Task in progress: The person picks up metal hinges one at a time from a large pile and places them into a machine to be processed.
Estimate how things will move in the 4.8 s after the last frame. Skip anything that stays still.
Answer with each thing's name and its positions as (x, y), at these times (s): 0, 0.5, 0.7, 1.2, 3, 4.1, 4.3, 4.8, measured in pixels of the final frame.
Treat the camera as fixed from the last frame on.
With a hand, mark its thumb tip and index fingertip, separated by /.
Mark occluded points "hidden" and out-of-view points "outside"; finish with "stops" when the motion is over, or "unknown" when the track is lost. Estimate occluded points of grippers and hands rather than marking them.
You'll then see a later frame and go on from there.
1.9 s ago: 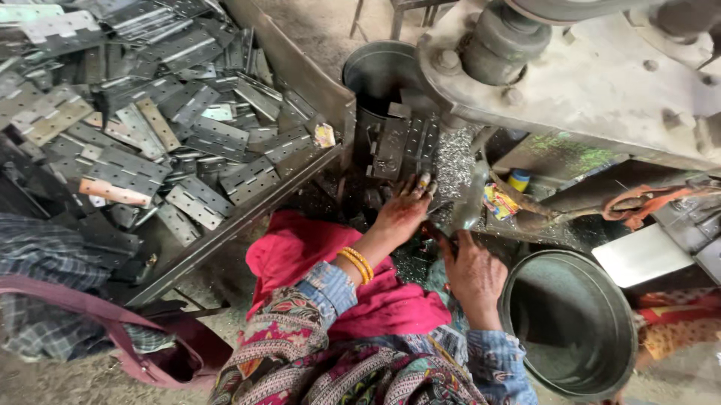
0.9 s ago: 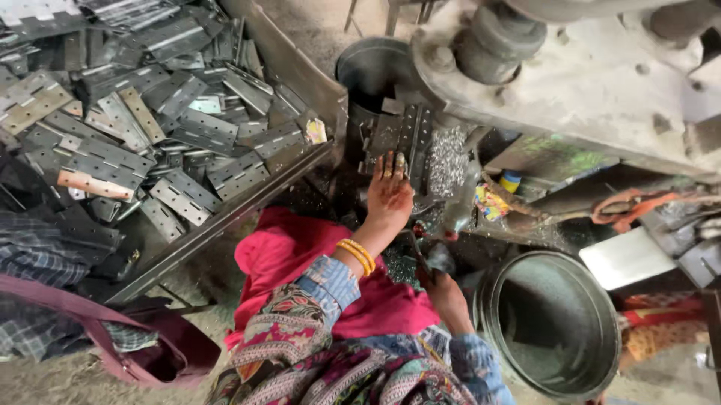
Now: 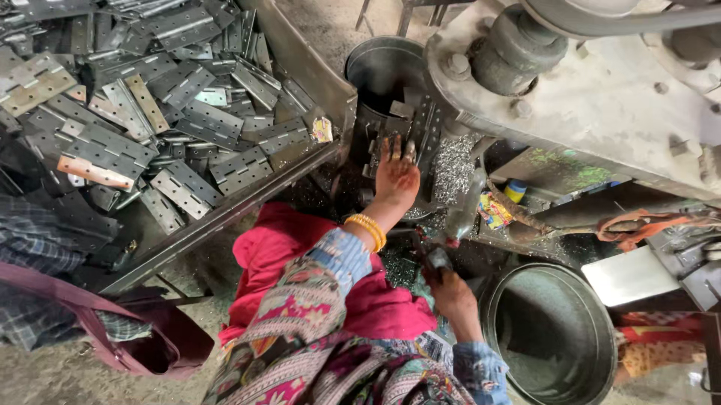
metal machine lever: (428, 256) (422, 255) (421, 264) (434, 251) (428, 254) (419, 258) (423, 258) (436, 242)
dark steel hinge: (406, 149) (408, 136) (410, 134) hidden hidden hidden hidden hidden
dark steel hinge: hidden hidden hidden (420, 180) (400, 146) (410, 139) (408, 140) hidden
left hand: (407, 169)/(405, 158) (415, 157)/(414, 156) (413, 158)/(409, 150) (420, 186)/(427, 168) (384, 152)/(389, 133) (405, 150)/(406, 134) (409, 166)/(410, 147) (265, 131)/(258, 112)
right hand: (429, 280)/(433, 280) (424, 276)/(433, 278) (416, 276)/(422, 283) (450, 243)/(459, 241) (428, 278)/(438, 276) (416, 276)/(427, 281) (426, 278)/(439, 279) (451, 227)/(465, 224)

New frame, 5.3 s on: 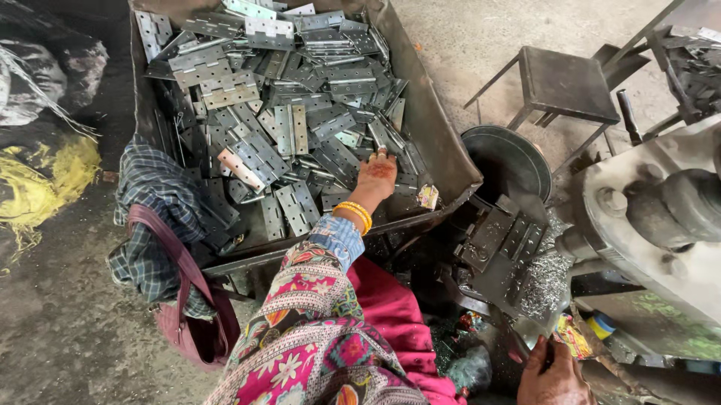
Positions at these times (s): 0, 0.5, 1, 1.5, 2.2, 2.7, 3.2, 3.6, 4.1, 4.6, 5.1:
metal machine lever: (518, 343) (521, 343) (512, 341) (506, 340) (501, 351) (473, 359) (466, 354) (463, 355) (469, 354) (486, 355) (505, 353)
grey steel hinge: (397, 189) (387, 179) (383, 202) (410, 227) (504, 264) (495, 259) (504, 254) (503, 249) (507, 241) (512, 239) hidden
left hand: (388, 175)/(391, 157) (395, 188)/(395, 168) (384, 206)/(393, 194) (410, 229)/(417, 221) (481, 261)/(491, 253) (478, 269)/(480, 250) (490, 273)/(493, 257) (483, 266)/(483, 258) (489, 259)/(492, 243) (491, 261)/(493, 242) (525, 271)/(526, 259)
right hand: (541, 341)/(552, 346) (544, 335)/(552, 343) (531, 334)/(544, 332) (518, 332)/(529, 332) (495, 371)/(524, 353) (465, 374)/(474, 377) (466, 373)/(466, 373) (458, 374)/(463, 375) (465, 373)/(468, 383) (489, 371)/(498, 375) (518, 352)/(530, 349)

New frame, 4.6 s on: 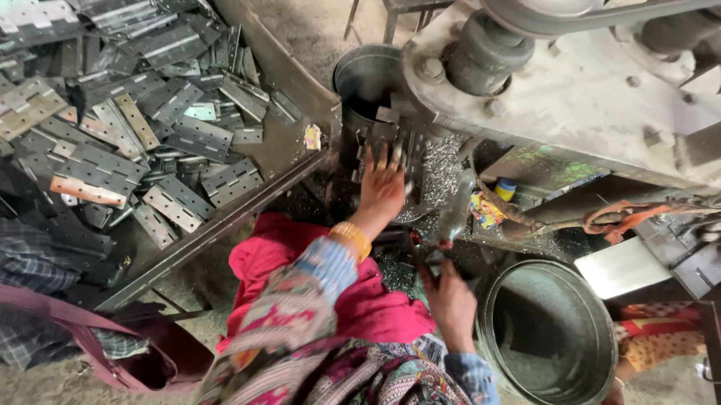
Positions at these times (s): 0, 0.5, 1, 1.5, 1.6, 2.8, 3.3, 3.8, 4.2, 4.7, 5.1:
metal machine lever: (420, 261) (426, 252) (424, 250) (425, 263) (417, 269) (429, 261) (429, 256) (430, 250) (434, 253) (436, 256) (421, 263)
dark steel hinge: hidden (422, 165) (396, 170) (397, 159) (399, 159) (398, 149) hidden hidden hidden hidden hidden
grey steel hinge: (233, 182) (233, 182) (233, 182) (233, 182) (233, 182) (233, 182) (233, 182) (233, 180) (242, 178) (413, 188) (400, 170)
left hand: (398, 177)/(394, 159) (426, 173)/(424, 162) (410, 193)/(398, 177) (403, 181)/(403, 164) (401, 178)/(401, 159) (386, 178)/(387, 164) (246, 188)/(234, 161) (240, 193)/(221, 165) (247, 185)/(232, 172) (420, 211)/(414, 194) (371, 165)/(375, 151)
right hand: (425, 273)/(437, 273) (435, 246)/(446, 239) (427, 261)/(441, 253) (426, 282)/(438, 279) (414, 288)/(426, 285) (425, 285)/(432, 281) (437, 264)/(454, 255) (435, 262)/(452, 254) (437, 259)/(455, 247) (434, 267)/(454, 246) (422, 278)/(430, 276)

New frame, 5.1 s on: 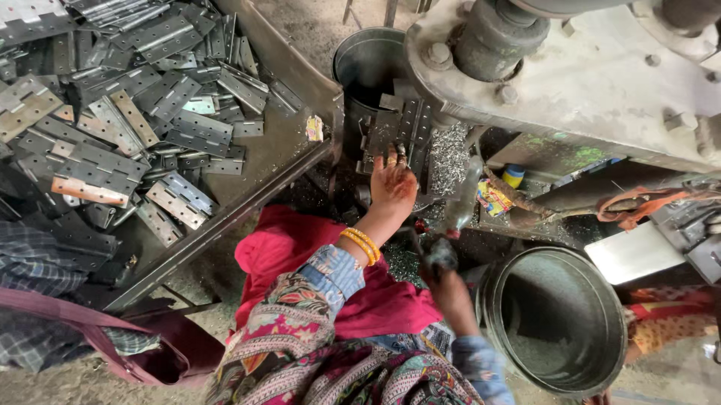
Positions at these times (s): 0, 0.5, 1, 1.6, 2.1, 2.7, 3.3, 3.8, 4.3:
metal machine lever: (421, 254) (420, 263) (427, 259) (428, 256) (443, 243) (436, 251) (423, 262) (428, 255) (428, 256)
grey steel hinge: (399, 161) (397, 153) (400, 149) (401, 142) hidden hidden hidden hidden hidden
dark steel hinge: hidden hidden hidden hidden (439, 151) (406, 159) (399, 164) (404, 153) (404, 156)
left hand: (369, 155)/(372, 141) (374, 152)/(388, 139) (386, 148)/(392, 129) (405, 164)/(408, 143) (451, 163)/(458, 147) (411, 175)/(407, 152) (411, 184)/(405, 164) (413, 173)/(411, 157) (407, 171)/(407, 153)
right hand: (422, 269)/(431, 267) (419, 277)/(426, 281) (422, 278)/(430, 281) (430, 273)/(442, 278) (443, 240)/(454, 232) (431, 263)/(448, 257) (423, 275)/(434, 279) (425, 276)/(440, 278) (426, 267)/(439, 275)

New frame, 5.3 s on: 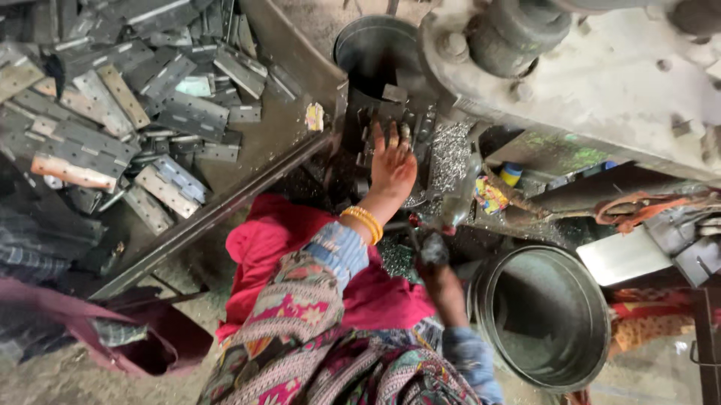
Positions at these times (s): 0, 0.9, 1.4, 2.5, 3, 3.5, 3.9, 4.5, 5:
metal machine lever: (418, 250) (440, 248) (433, 230) (422, 250) (416, 255) (419, 254) (417, 253) (422, 239) (434, 244)
folded steel hinge: (240, 72) (240, 72) (231, 64) (402, 159) (399, 154) (401, 145) (402, 136) (401, 132) hidden
left hand: (387, 137)/(387, 117) (342, 146)/(347, 136) (240, 64)/(234, 54) (407, 172)/(402, 154) (404, 177)/(399, 161) (383, 139)/(387, 122) (385, 131)/(388, 116) (418, 164)/(416, 137) (444, 161)/(442, 154)
right hand: (416, 267)/(422, 269) (449, 256)/(465, 258) (449, 226)/(465, 230) (419, 263)/(434, 260) (414, 265)/(423, 269) (414, 267)/(423, 270) (413, 275)/(416, 267) (422, 258)/(433, 259) (428, 255)/(440, 259)

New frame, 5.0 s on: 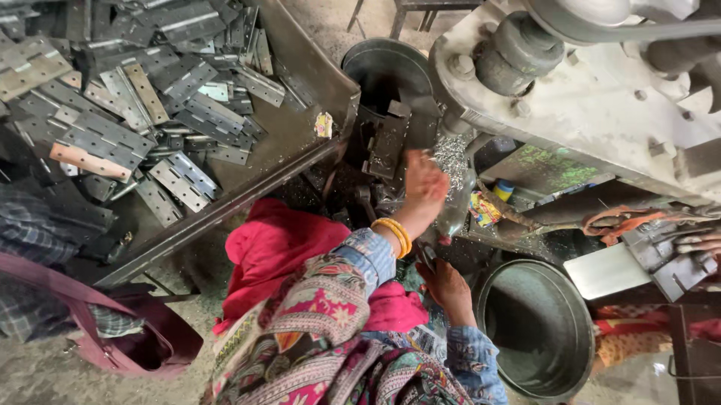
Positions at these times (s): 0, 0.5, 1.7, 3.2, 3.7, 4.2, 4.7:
metal machine lever: (425, 256) (418, 257) (410, 265) (416, 239) (415, 245) (420, 248) (421, 251)
dark steel hinge: (426, 169) (396, 174) (401, 157) hidden hidden hidden hidden
folded steel hinge: (260, 87) (260, 87) (260, 87) (365, 154) (396, 175) (411, 183) (394, 180)
left hand: (437, 176)/(435, 170) (403, 194)/(401, 181) (400, 177)/(404, 158) (360, 169)/(365, 150) (411, 200)/(404, 176) (422, 210)/(415, 171) (378, 193)/(411, 169)
right hand: (419, 266)/(430, 271) (412, 279)/(423, 277) (405, 279)/(413, 283) (422, 250)/(439, 244) (415, 258)/(438, 237) (415, 258)/(436, 241) (418, 262)/(444, 243)

